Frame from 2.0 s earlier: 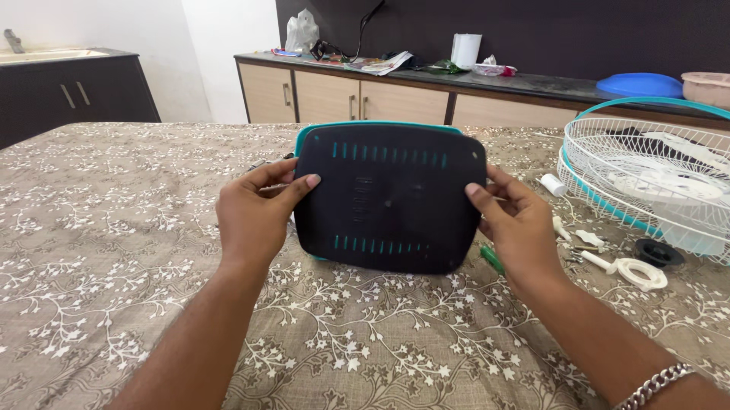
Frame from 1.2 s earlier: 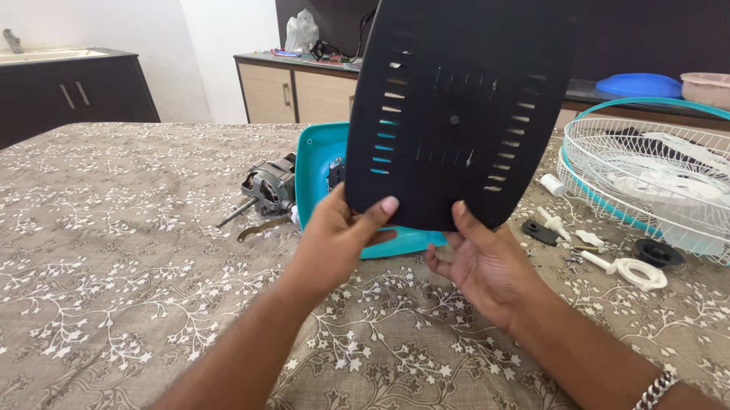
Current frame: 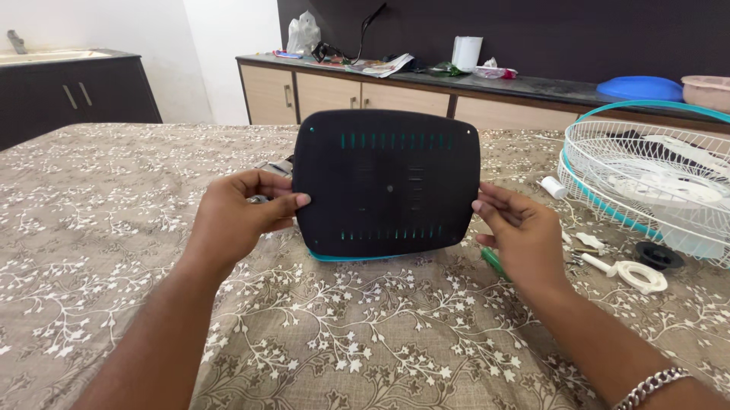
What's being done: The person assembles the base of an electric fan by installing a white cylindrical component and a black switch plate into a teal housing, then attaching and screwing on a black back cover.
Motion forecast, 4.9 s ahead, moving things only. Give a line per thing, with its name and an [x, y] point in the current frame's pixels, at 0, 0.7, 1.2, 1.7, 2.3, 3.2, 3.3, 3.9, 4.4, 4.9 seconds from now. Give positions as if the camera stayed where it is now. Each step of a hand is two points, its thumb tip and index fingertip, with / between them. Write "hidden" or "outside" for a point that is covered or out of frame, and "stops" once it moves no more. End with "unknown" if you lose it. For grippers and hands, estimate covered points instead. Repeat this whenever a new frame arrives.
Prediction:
black slotted back cover: [389, 187] [382, 192] [381, 195] [383, 193] [388, 194] [385, 195] [388, 194] [386, 207] stops
teal fan base housing: [354, 257] hidden hidden hidden hidden [374, 124] [365, 126] [309, 141] [384, 132] [389, 131]
left hand: [301, 200]/[294, 195] [301, 207]/[288, 202] [308, 202]/[306, 188] [312, 197]/[292, 162] [325, 195]/[294, 149] [327, 149]/[318, 159] [327, 149]/[321, 160] [332, 135]/[328, 151] [350, 208]/[322, 182] [343, 280]/[327, 242]
right hand: [479, 206]/[479, 188] [464, 212]/[467, 191] [461, 215]/[468, 192] [466, 209]/[470, 202] [467, 208]/[471, 204] [466, 141]/[447, 150] [469, 137]/[451, 153] [468, 153]/[450, 166] [434, 228]/[445, 180] [445, 265]/[450, 224]

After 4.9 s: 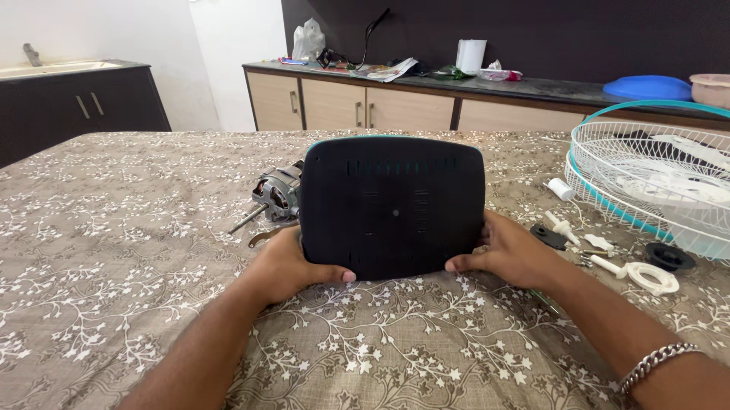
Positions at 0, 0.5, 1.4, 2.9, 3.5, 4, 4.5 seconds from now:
teal fan base housing: [392, 137] [385, 136] [305, 150] stops
left hand: [349, 284]/[333, 247] [338, 211]/[321, 179] [447, 168]/[402, 148] [453, 166]/[460, 144] [448, 167]/[456, 144] [448, 168]/[456, 143] [454, 173]/[464, 149]
right hand: [450, 269]/[454, 228] [463, 229]/[461, 197] [548, 245]/[546, 245] [481, 154]/[469, 152] [477, 157]/[470, 158] [468, 158]/[464, 159] [469, 158]/[473, 180]

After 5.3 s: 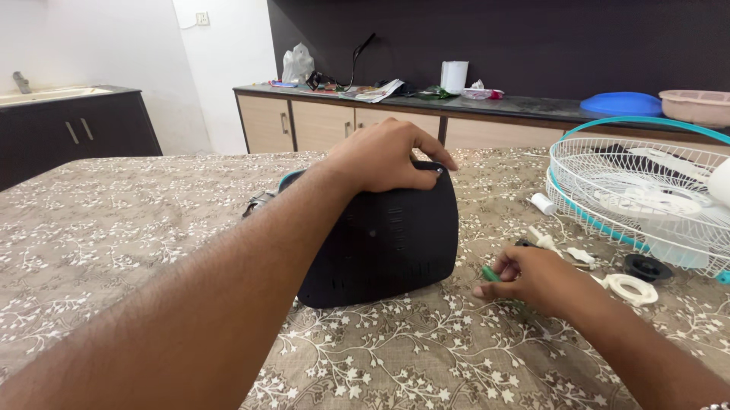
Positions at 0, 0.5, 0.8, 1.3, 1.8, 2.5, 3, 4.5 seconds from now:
green screwdriver: [505, 289] [510, 211] [520, 184] [478, 165] [469, 180] [468, 170] [472, 185] [464, 179]
right hand: [480, 296]/[502, 284] [526, 202]/[518, 209] [540, 178]/[548, 169] [481, 164]/[499, 146] [473, 184]/[482, 165] [468, 175]/[469, 150] [458, 186]/[460, 167] [471, 182]/[465, 153]

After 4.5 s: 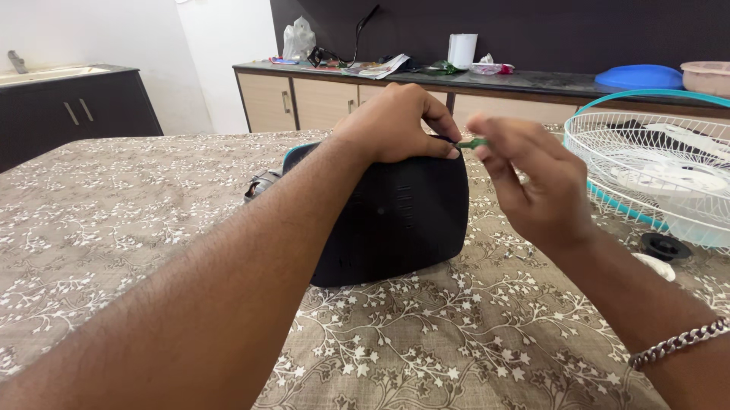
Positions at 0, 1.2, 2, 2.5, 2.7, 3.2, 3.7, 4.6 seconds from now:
green screwdriver: [478, 142] hidden [499, 155] [502, 149] [502, 140] [490, 145] [528, 102] [536, 230]
left hand: [449, 156]/[452, 138] [458, 154]/[455, 137] [455, 154]/[454, 142] [457, 156]/[457, 143] [457, 156]/[457, 144] [458, 157]/[455, 143] [462, 155]/[463, 137] [473, 137]/[459, 135]
right hand: [481, 153]/[475, 122] [470, 155]/[469, 137] [506, 168]/[503, 143] [490, 151]/[502, 139] [483, 150]/[505, 123] [498, 151]/[493, 136] [539, 78]/[541, 66] [522, 254]/[536, 246]

